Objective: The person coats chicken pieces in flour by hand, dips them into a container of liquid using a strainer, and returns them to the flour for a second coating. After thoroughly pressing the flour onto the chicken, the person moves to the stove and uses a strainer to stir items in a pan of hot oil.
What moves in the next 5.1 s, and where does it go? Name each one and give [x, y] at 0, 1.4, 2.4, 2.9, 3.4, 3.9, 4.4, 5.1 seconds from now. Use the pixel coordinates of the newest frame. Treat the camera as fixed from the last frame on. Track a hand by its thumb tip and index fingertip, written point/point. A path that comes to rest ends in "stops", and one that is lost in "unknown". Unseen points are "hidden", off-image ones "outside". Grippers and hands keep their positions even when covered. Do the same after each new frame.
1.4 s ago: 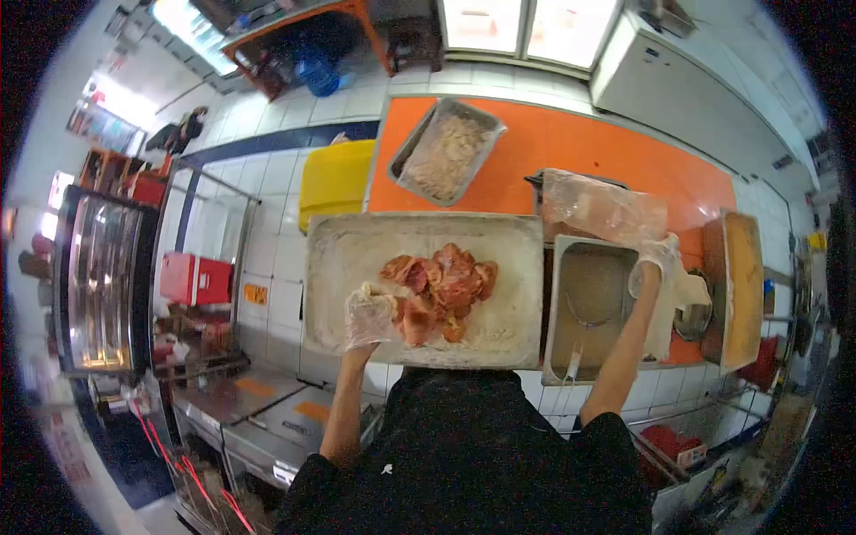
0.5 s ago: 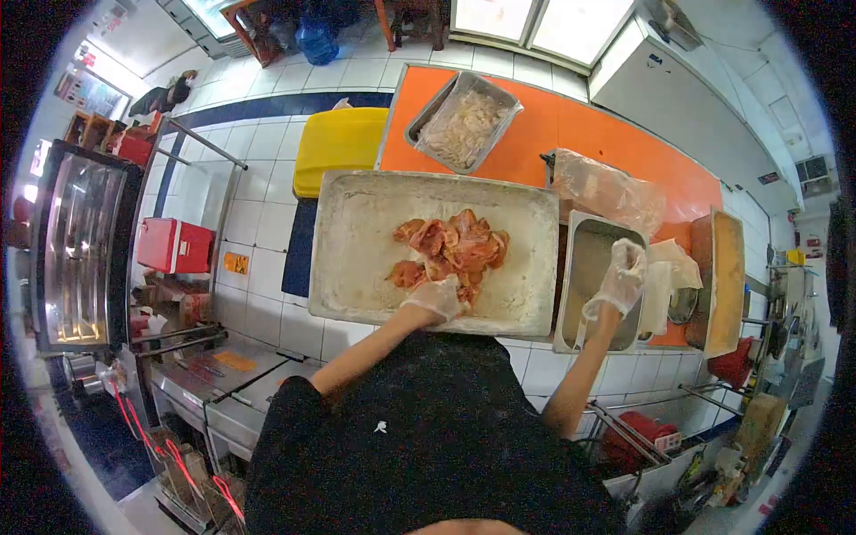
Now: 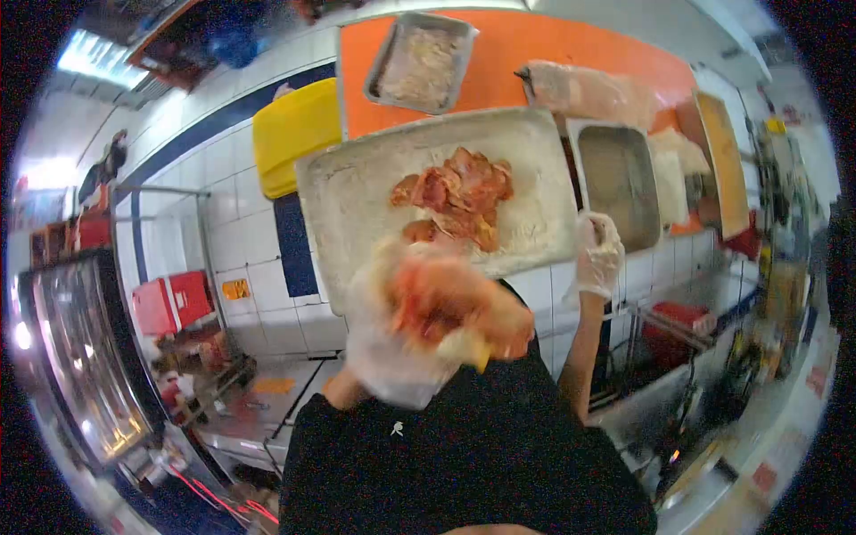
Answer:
clear plastic bag of flour: [671, 182] [676, 167] [633, 185] [423, 223] [473, 194] [452, 200] [436, 218] [451, 215]
single raw chicken piece: [452, 305] [745, 184] hidden hidden hidden hidden hidden hidden
left hand: [457, 326]/[431, 249] [630, 215]/[608, 144] [579, 193]/[592, 190] [432, 238]/[395, 211] [504, 181]/[468, 157] [489, 187]/[451, 162] [489, 204]/[438, 188] [505, 185]/[451, 164]
right hand: [587, 220]/[589, 219] [678, 190]/[679, 178] [695, 185]/[698, 170] [472, 205]/[469, 195] [500, 209]/[495, 200] [473, 213]/[455, 209] [453, 229]/[443, 228] [470, 233]/[456, 236]

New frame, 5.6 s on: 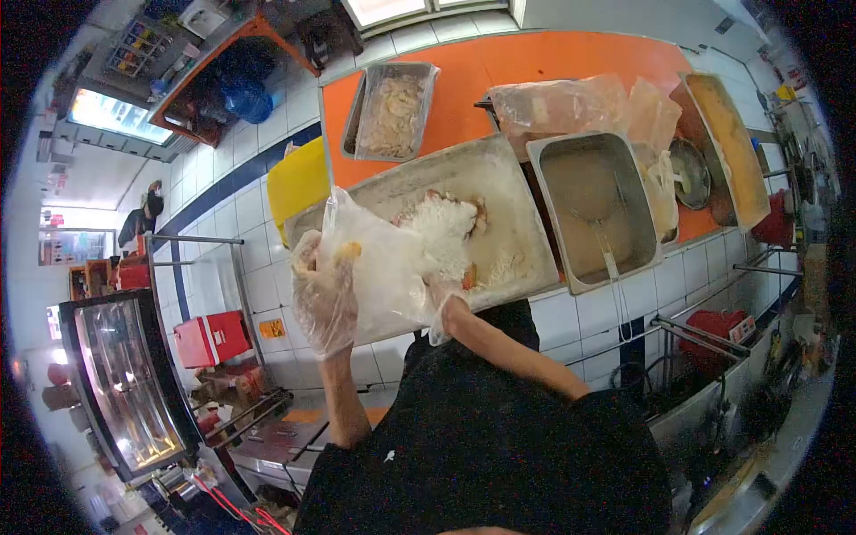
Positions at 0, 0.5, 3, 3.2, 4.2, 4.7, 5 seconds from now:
clear plastic bag of flour: [377, 267] [358, 266] [356, 284] [360, 281] [383, 269] [410, 257] [426, 262]
left hand: [354, 246]/[326, 235] [315, 256]/[295, 244] [314, 313]/[302, 295] [315, 308]/[301, 289] [322, 295]/[310, 280] [374, 266]/[363, 249] [344, 273]/[338, 276]
right hand: [415, 274]/[408, 277] [411, 279]/[409, 279] [411, 288]/[404, 288] [409, 290]/[402, 288] [456, 238]/[452, 232] [457, 260]/[455, 255] [484, 223]/[486, 223]

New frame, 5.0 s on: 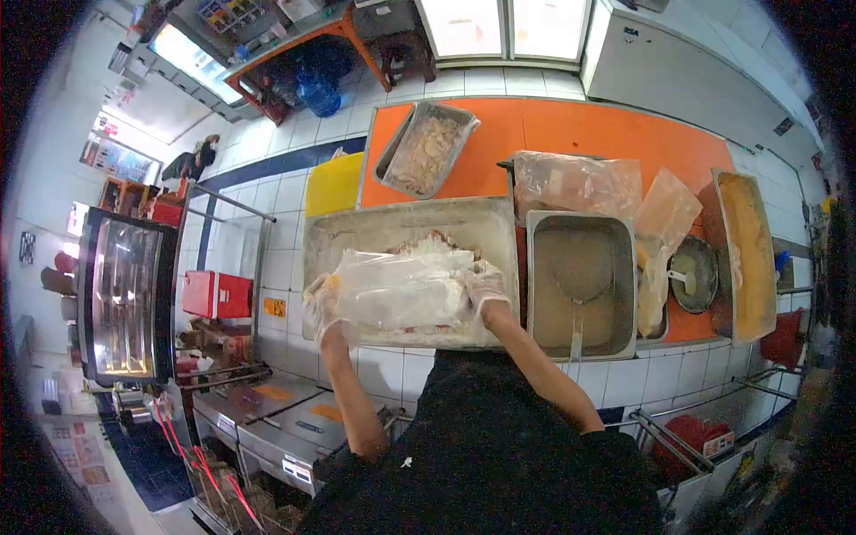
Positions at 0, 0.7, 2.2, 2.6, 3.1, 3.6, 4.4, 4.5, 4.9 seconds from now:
clear plastic bag of flour: [399, 290] [450, 252] [496, 207] [393, 262] [382, 268] [392, 266] [423, 241] [472, 203] [581, 183]
left hand: [330, 277]/[327, 278] [372, 261]/[369, 261] [409, 226]/[428, 226] [337, 241]/[331, 236] [337, 254]/[328, 244] [341, 251]/[336, 241] [352, 243]/[343, 236] [403, 221]/[392, 211] [539, 191]/[529, 182]
right hand: [459, 272]/[463, 273] [508, 226]/[509, 219] [583, 183]/[573, 179] [448, 282]/[445, 270] [435, 286]/[431, 276] [437, 284]/[433, 272] [498, 237]/[495, 233] [550, 196]/[547, 191] [631, 172]/[630, 164]

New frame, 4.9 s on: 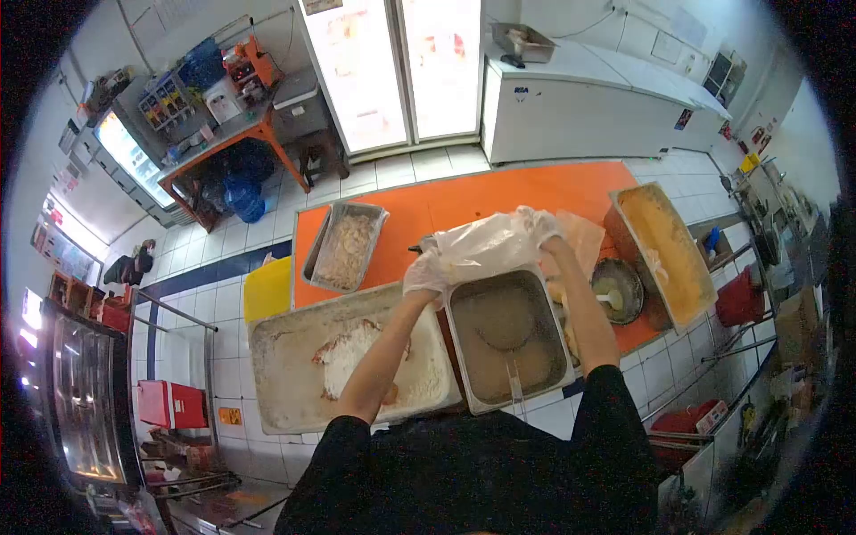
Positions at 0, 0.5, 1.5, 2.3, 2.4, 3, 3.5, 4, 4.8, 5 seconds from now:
pile of chicken pieces: [353, 361] [353, 361] [353, 361] [379, 359] [383, 355] [372, 352] [377, 358] [379, 369] [366, 360] [368, 360]
left hand: [445, 264]/[436, 259] [436, 351]/[436, 346] [325, 369]/[329, 364] [366, 359]/[361, 342] [358, 358]/[355, 342] [355, 365]/[353, 348] [361, 342]/[357, 331] [342, 390]/[341, 374] [348, 351]/[349, 343] [355, 347]/[353, 335]
right hand: [526, 224]/[524, 217] [441, 307]/[430, 301] [339, 370]/[334, 365] [403, 359]/[405, 354] [409, 362]/[412, 356] [389, 355]/[387, 353] [367, 335]/[373, 324] [405, 366]/[409, 359] [367, 346]/[380, 342] [366, 336]/[372, 335]

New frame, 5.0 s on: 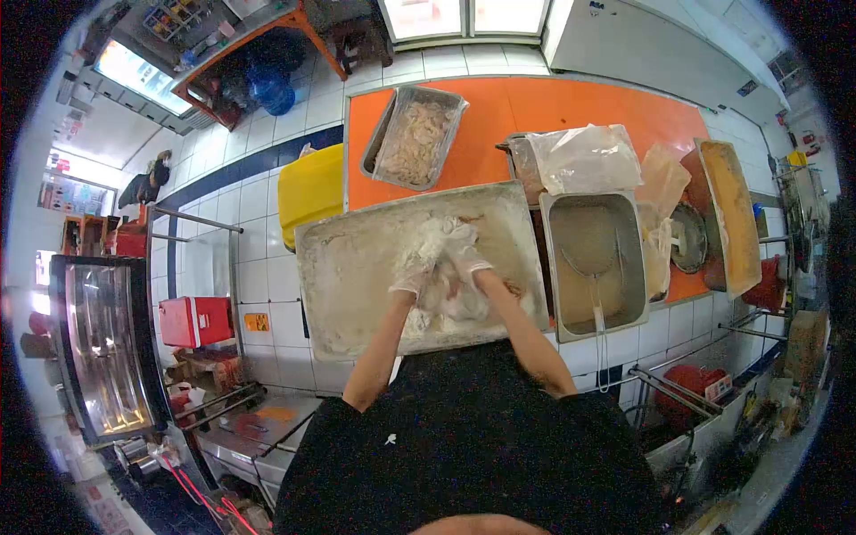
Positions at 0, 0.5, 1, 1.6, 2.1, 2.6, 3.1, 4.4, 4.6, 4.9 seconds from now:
left hand: [432, 257]/[427, 241] [422, 284]/[422, 278] [401, 293]/[401, 279] [418, 247]/[419, 233] [393, 272]/[389, 259] [397, 277]/[390, 258] [385, 255]/[400, 257] [433, 274]/[434, 260] [447, 279]/[448, 267] [445, 276]/[445, 264]
right hand: [451, 245]/[452, 242] [453, 296]/[451, 286] [460, 295]/[461, 287] [451, 234]/[458, 232] [472, 256]/[478, 255] [480, 267]/[484, 256] [447, 242]/[447, 235] [474, 285]/[470, 280] [484, 285]/[482, 280] [478, 278]/[474, 275]

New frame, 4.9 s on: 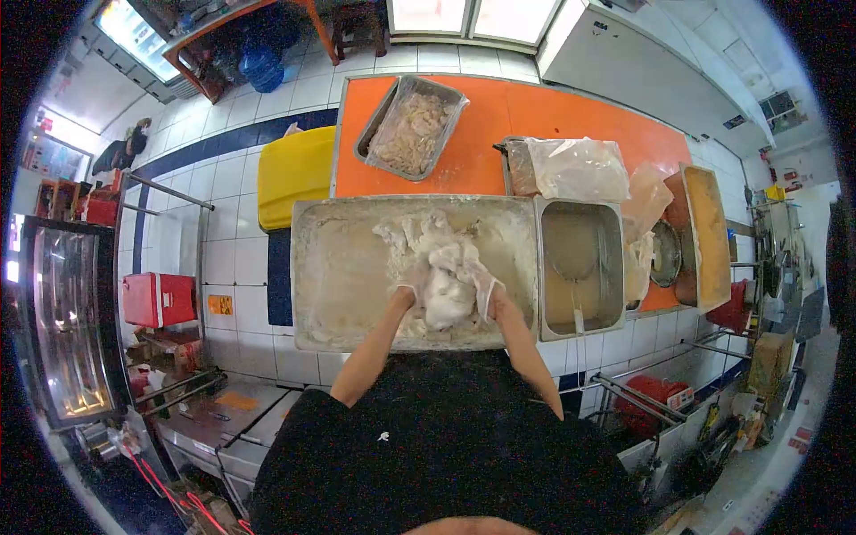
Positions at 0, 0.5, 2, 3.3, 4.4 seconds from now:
pile of chicken pieces: [441, 269] [416, 274] [397, 273] [397, 279] [418, 268]
left hand: [431, 269]/[431, 257] [372, 288]/[373, 269] [359, 258]/[369, 253] [371, 245]/[375, 245] [372, 253]/[379, 242]
right hand: [468, 272]/[462, 269] [463, 296]/[460, 288] [418, 272]/[410, 276] [421, 233]/[414, 236] [387, 309]/[383, 292]

